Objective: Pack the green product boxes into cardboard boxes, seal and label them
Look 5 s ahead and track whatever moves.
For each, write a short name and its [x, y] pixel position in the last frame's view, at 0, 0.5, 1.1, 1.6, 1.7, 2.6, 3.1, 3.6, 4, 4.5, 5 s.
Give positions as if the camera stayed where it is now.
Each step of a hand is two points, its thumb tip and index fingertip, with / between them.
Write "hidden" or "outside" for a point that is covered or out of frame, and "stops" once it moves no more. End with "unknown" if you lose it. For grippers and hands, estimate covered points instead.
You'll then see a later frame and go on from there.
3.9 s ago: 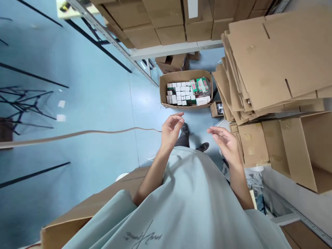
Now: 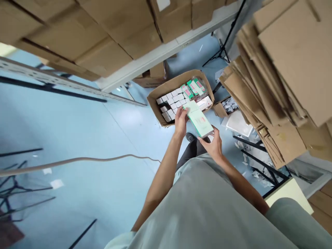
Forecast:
green product box: [198, 119] [308, 179] outside outside outside outside outside outside outside outside outside
left hand: [188, 107]/[186, 108] outside outside outside outside outside outside outside/[323, 247] outside/[312, 233] outside/[308, 233] [323, 248]/[308, 234]
right hand: [199, 136]/[209, 126] [268, 186]/[303, 194] [316, 240]/outside outside outside outside outside outside outside outside outside

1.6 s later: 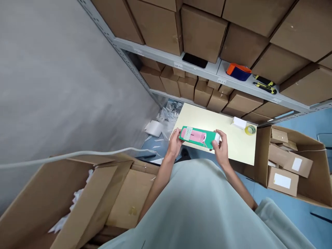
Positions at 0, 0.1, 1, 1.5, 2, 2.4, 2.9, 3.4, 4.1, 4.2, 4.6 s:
green product box: [199, 138] [200, 133] [212, 122] [213, 117] [214, 121] [210, 123] [212, 126] [209, 127] [211, 124] stops
left hand: [179, 127]/[183, 132] [181, 127]/[183, 132] [205, 129]/[205, 123] [210, 127]/[203, 118] [205, 127]/[204, 125] [208, 134]/[201, 129] [205, 136]/[203, 131] [206, 139]/[203, 133] [205, 131]/[204, 129] stops
right hand: [212, 140]/[215, 131] [212, 132]/[214, 125] [225, 108]/[222, 110] [223, 108]/[226, 106] [219, 115]/[226, 106] [215, 119]/[222, 113] [216, 122]/[220, 115] [213, 121]/[215, 114] [214, 121]/[217, 114] [214, 121]/[216, 113] [215, 120]/[214, 113]

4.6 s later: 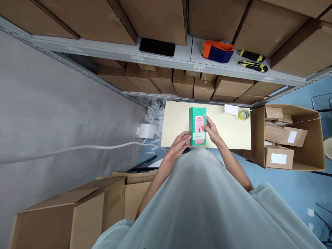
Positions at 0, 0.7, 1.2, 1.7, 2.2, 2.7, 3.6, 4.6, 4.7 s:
green product box: [198, 127] [196, 127] [198, 130] [197, 130] [202, 130] [193, 130] [188, 132] [184, 118] [181, 115]
left hand: [192, 136]/[192, 133] [194, 138]/[189, 129] [196, 144]/[191, 134] [195, 143]/[189, 134] [196, 144]/[195, 136] [191, 139]/[185, 128] [184, 129]/[178, 118] [183, 132]/[175, 123] [180, 128]/[172, 121]
right hand: [200, 123]/[199, 112] [195, 121]/[206, 106] [196, 120]/[200, 112] [198, 120]/[203, 114] [206, 122]/[206, 115] [198, 137]/[197, 118] [197, 144]/[192, 135] [186, 111]/[192, 104] [179, 112]/[186, 103]

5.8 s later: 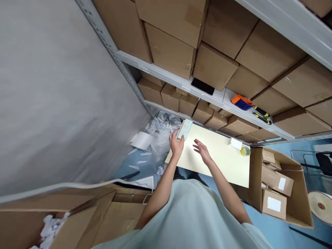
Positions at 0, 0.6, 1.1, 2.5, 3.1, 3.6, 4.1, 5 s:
brown cardboard shipping box: hidden hidden hidden hidden [164, 247] [226, 177] [233, 160] [223, 160]
left hand: [182, 136]/[178, 131] [145, 204]/[146, 204] outside unknown
right hand: [197, 141]/[194, 138] [189, 170]/[181, 166] outside unknown

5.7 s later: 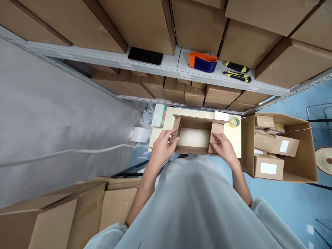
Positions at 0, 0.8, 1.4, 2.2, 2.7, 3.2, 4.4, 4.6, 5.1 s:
left hand: [178, 138]/[178, 130] [188, 137]/[169, 115] [180, 137]/[174, 128] [176, 130]/[174, 123] [175, 130]/[173, 122] [175, 130]/[173, 122] [194, 123]/[192, 112] [196, 101]/[191, 88] [199, 75]/[195, 63]
right hand: [210, 141]/[210, 134] [217, 138]/[226, 124] [218, 137]/[218, 134] [219, 132]/[224, 126] [218, 133]/[223, 126] [219, 133]/[221, 126] [196, 125]/[199, 113] [200, 95]/[205, 82] [200, 69]/[205, 62]

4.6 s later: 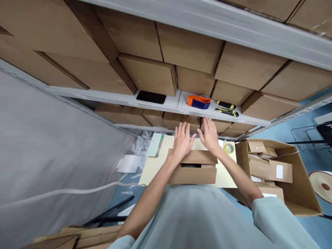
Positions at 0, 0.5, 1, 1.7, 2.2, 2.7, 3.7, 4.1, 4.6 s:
orange and blue tape dispenser: [199, 102] [198, 102] [204, 136] [202, 163] [196, 167] [193, 170] [202, 180] [191, 172] [189, 169]
left hand: [194, 134]/[190, 123] [196, 112]/[193, 103] [183, 140]/[182, 133] [180, 172]/[182, 164] [177, 171]/[182, 167] [174, 171]/[177, 172] [161, 170]/[162, 170] [160, 167]/[160, 170] [163, 162]/[161, 166]
right hand: [198, 129]/[202, 118] [197, 107]/[201, 101] [202, 144]/[208, 140] [200, 173]/[205, 168] [198, 174]/[202, 171] [195, 179]/[201, 173] [200, 191]/[213, 185] [188, 183]/[202, 175] [185, 177]/[199, 174]

